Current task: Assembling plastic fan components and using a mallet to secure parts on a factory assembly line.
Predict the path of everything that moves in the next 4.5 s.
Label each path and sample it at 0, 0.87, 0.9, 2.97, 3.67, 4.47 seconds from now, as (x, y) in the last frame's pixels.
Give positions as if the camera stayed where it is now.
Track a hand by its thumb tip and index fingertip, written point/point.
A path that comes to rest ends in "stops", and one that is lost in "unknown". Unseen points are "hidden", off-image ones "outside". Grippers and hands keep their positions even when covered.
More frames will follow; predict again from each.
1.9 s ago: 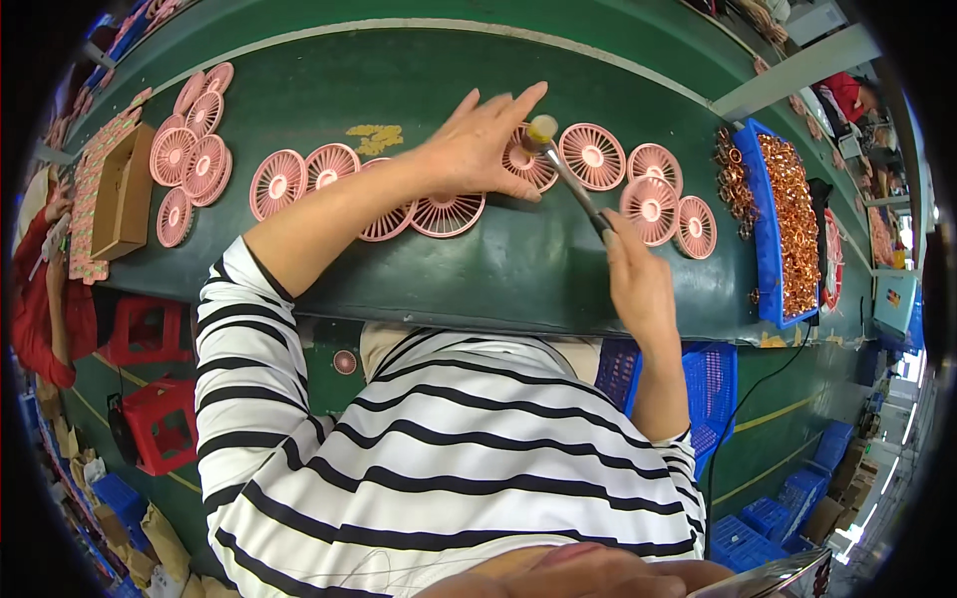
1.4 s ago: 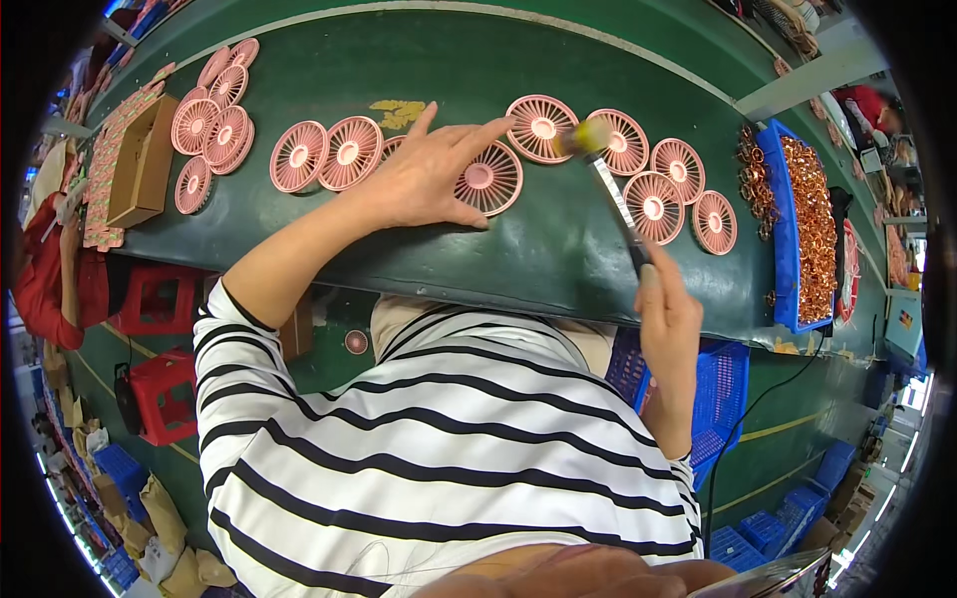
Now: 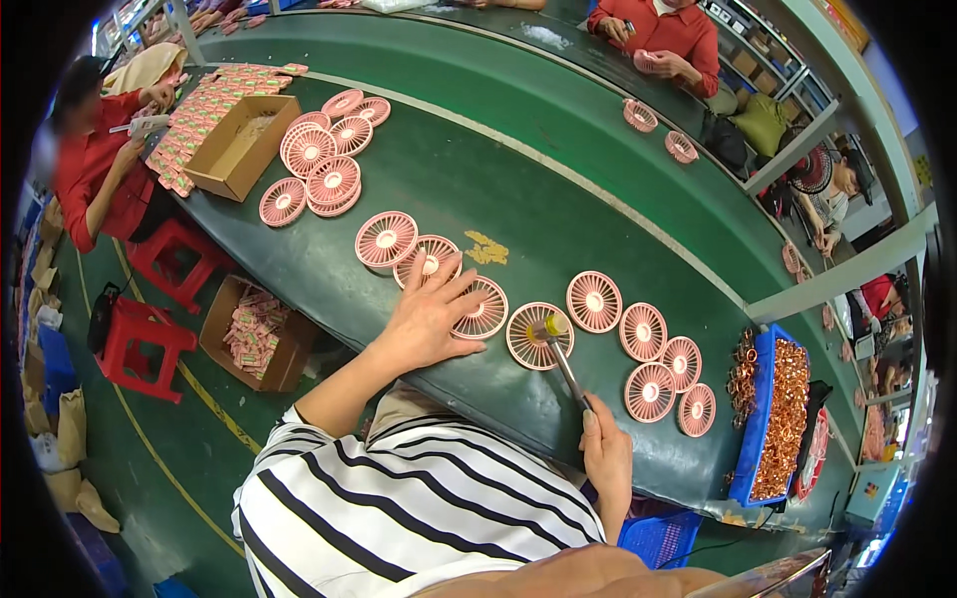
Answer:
yellow-faced mallet with black grip: (567, 369) (553, 384) (552, 383) (595, 354) (496, 377) (511, 370)
pink round fan grille: (474, 306) (470, 311) (474, 314) (563, 293) stops
pink round fan grille: (428, 265) (428, 265) (428, 265) (465, 309) stops
pink round fan grille: (386, 239) (386, 239) (386, 239) (386, 239) (383, 244) (448, 329)
left hand: (475, 345)/(484, 294) (470, 327)/(483, 291) (471, 329)/(486, 294) (471, 344)/(474, 250) (405, 268)/(375, 197) (454, 357)/(436, 271)
right hand: (588, 414)/(587, 397) (578, 418)/(576, 405) (579, 417)/(578, 405) (577, 404)/(580, 367) (533, 405)/(527, 375) (546, 406)/(542, 375)

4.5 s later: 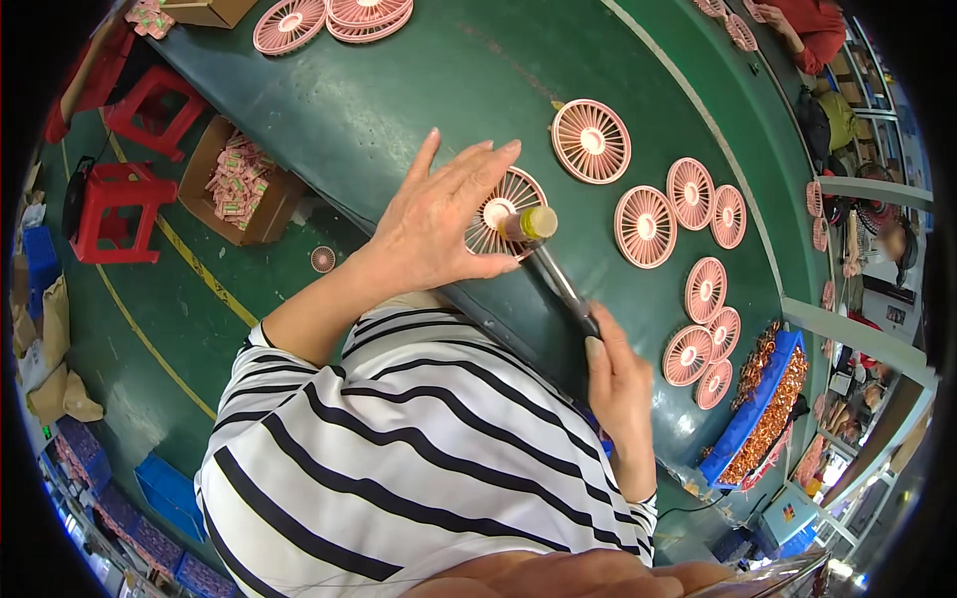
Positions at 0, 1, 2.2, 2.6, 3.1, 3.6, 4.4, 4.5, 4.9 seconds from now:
yellow-faced mallet with black grip: (559, 280) (633, 285) (668, 284) stops
pink round fan grille: (592, 141) (628, 125) hidden hidden hidden hidden hidden hidden hidden
pink round fan grille: (501, 214) (572, 203) hidden hidden hidden hidden hidden hidden hidden
pink round fan grille: (713, 384) (704, 314) (667, 25) stops
handful of copper rings: hidden hidden hidden hidden (784, 394) (789, 398) (754, 342) (751, 369) (752, 363)
left hand: (504, 255)/(517, 143) (551, 250)/(620, 181) (746, 167)/(766, 165) (792, 360)/(808, 347) (789, 399)/(789, 378) (806, 389)/(801, 382) (749, 334)/(761, 324) (730, 376)/(751, 373) (668, 395)/(685, 396)
right hand: (595, 344)/(600, 306) (654, 323)/(677, 331) (790, 377)/(793, 389) (786, 398)/(781, 403) (786, 402)/(774, 402) (806, 400)/(798, 392) (752, 343)/(766, 340) (757, 350)/(770, 349) (760, 361)/(768, 359)

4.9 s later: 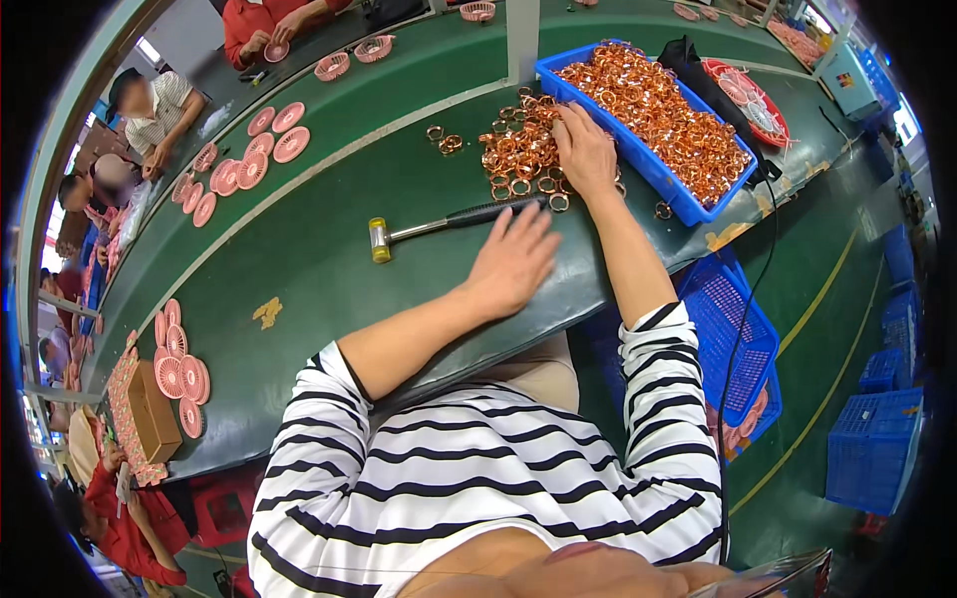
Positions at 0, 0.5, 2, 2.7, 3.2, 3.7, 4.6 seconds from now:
pink round fan grille: (190, 419) (190, 419) (190, 419) (194, 410) (192, 401) (335, 318) (358, 320)
shiny copper ring: (571, 287) (571, 287) (421, 258) (415, 247) (356, 267) (273, 341) (290, 344)
left hand: (548, 264)/(561, 239) (422, 232)/(425, 221) (195, 297)/(186, 291) (208, 399)/(189, 399) (194, 388)/(185, 385) (318, 317)/(338, 298) (344, 318)/(356, 292)
right hand: (557, 123)/(560, 109) (576, 128)/(574, 113) (468, 232)/(478, 236) (466, 239)/(476, 238) (428, 267)/(432, 261) (366, 331)/(359, 323) (378, 328)/(373, 319)

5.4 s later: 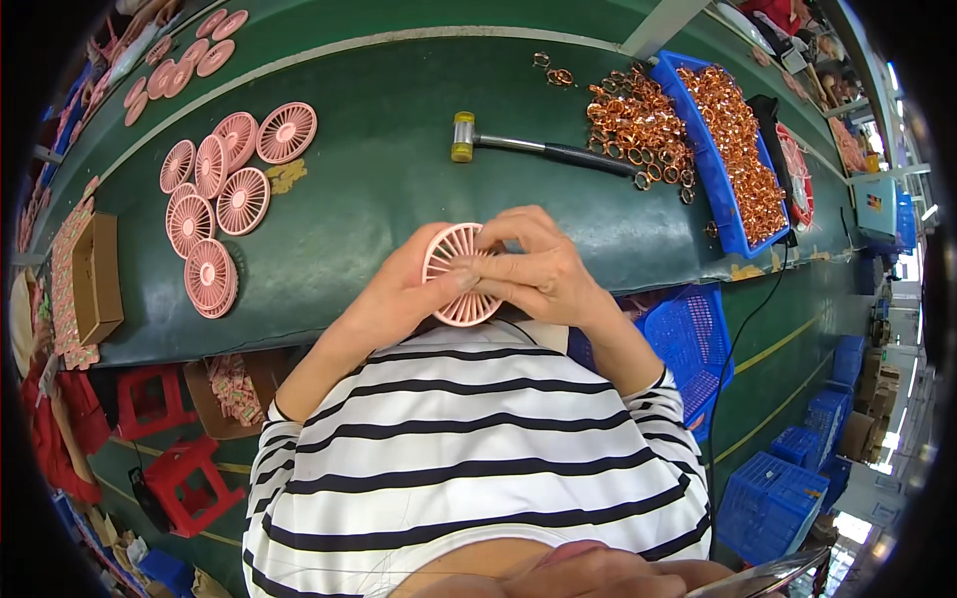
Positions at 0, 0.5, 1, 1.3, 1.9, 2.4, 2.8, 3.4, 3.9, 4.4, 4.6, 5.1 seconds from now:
pink round fan grille: (465, 274) (495, 258) (465, 229) stops
pink round fan grille: (209, 275) (209, 275) (209, 275) (212, 272) (343, 200) (468, 211) (469, 244) (404, 209) (414, 194) stops
pink round fan grille: (286, 132) (286, 132) (286, 132) (286, 132) (286, 132) (286, 132) (286, 132) (286, 132) (289, 134) (369, 159) (443, 200) (457, 212)
shiny copper ring: (468, 272) (498, 267) hidden hidden hidden hidden hidden hidden hidden hidden hidden hidden
shiny copper ring: hidden hidden hidden (652, 183) (564, 201) (476, 210) (464, 247) hidden hidden hidden hidden hidden
shiny copper ring: hidden hidden hidden hidden hidden hidden hidden hidden (635, 183) (547, 195) (482, 213) (456, 215)
left hand: (469, 273)/(472, 239) (493, 278)/(493, 232) (451, 236)/(449, 192) (263, 223)/(200, 216) (327, 205)/(315, 177) (446, 221)/(451, 195) (445, 251)/(458, 210) (422, 220)/(414, 178) (325, 157)/(293, 118) (343, 152)/(355, 151) (400, 182)/(429, 173) (444, 230)/(447, 182)
right hand: (479, 292)/(468, 268) (499, 264)/(500, 227) (633, 188)/(639, 194) (648, 187)/(656, 189) (553, 222)/(563, 213) (468, 227)/(482, 223) (470, 256)/(465, 226) (629, 166)/(639, 148) (633, 192)/(635, 196) (534, 213)/(547, 205) (480, 234)/(494, 223) (464, 223)/(472, 194)

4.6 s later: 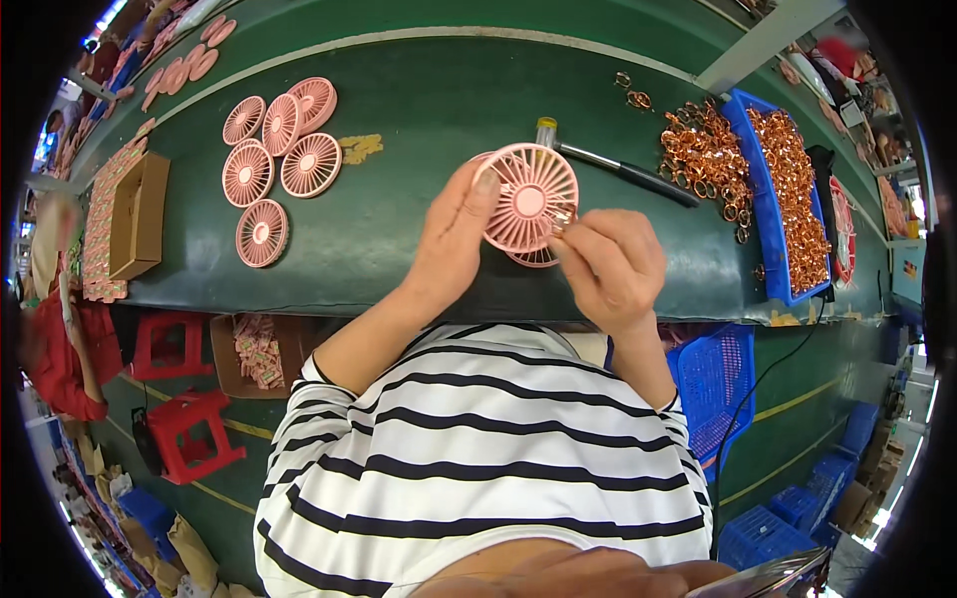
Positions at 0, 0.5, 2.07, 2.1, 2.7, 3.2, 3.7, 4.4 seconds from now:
pink round fan grille: (526, 197) (537, 211) (413, 194) stops
pink round fan grille: (309, 164) (309, 164) (315, 176) (321, 182) (462, 196) (500, 201) (521, 204) (532, 241)
shiny copper ring: (561, 217) (534, 215) hidden hidden hidden hidden hidden hidden
shiny copper ring: hidden hidden (636, 214) (631, 215) (556, 241) (519, 223) (530, 213) (530, 240)
left hand: (486, 173)/(512, 170) (520, 227)/(527, 182) (298, 181)/(289, 154) (313, 187)/(301, 159) (414, 187)/(434, 168) (478, 215)/(483, 186) (509, 237)/(506, 196) (519, 253)/(530, 199)
right hand: (554, 238)/(572, 229) (539, 224)/(553, 198) (624, 228)/(634, 220) (621, 231)/(631, 223) (542, 258)/(563, 248) (508, 240)/(524, 234) (515, 230)/(531, 226) (523, 261)/(534, 228)

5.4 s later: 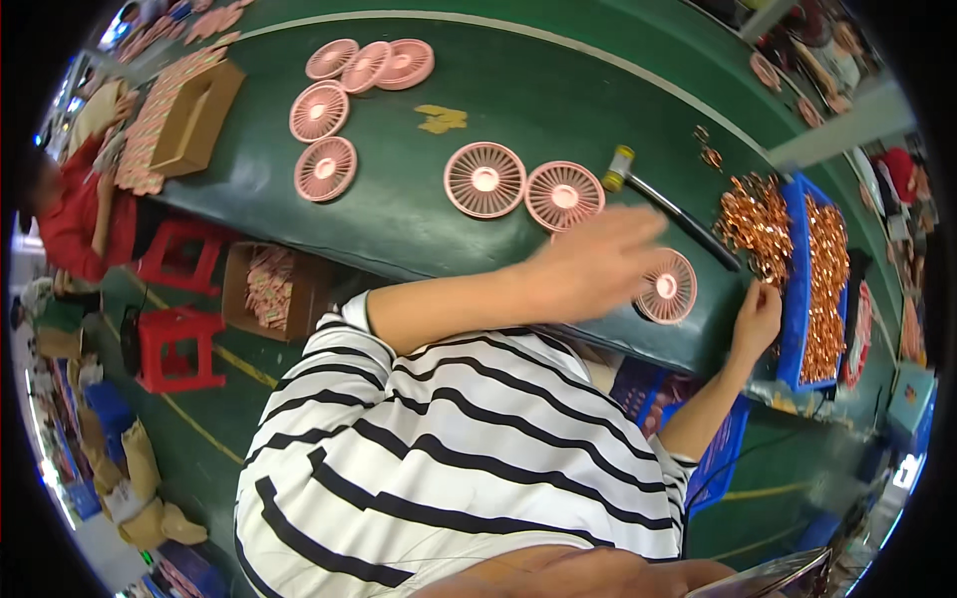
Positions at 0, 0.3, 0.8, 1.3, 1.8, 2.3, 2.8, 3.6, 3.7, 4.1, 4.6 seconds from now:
pink round fan grille: (325, 169) (324, 157) (518, 193) (582, 215) (572, 283) (574, 273) (571, 259) (560, 274) (561, 273) (429, 142) (433, 165)
shiny copper ring: (764, 280) (709, 265) (611, 251) (585, 226) (581, 249) (578, 273) (576, 266) (488, 181) (477, 171) (439, 139) hidden
left hand: (634, 282)/(656, 251) (353, 164)/(329, 141) (503, 179)/(511, 166) (560, 235)/(568, 201) (573, 282)/(592, 242) (571, 245)/(590, 230) (567, 275)/(576, 217) (553, 251)/(578, 226) (560, 257)/(581, 226) (439, 149)/(431, 111) (386, 103)/(382, 58)
right hand: (755, 281)/(757, 286) (700, 273)/(705, 274) (595, 263)/(615, 257) (571, 244)/(584, 233) (558, 310)/(560, 265) (558, 282)/(579, 259) (584, 260)/(582, 209) (552, 291)/(561, 258) (556, 292)/(559, 258) (704, 152)/(712, 148) (702, 167)/(707, 172)

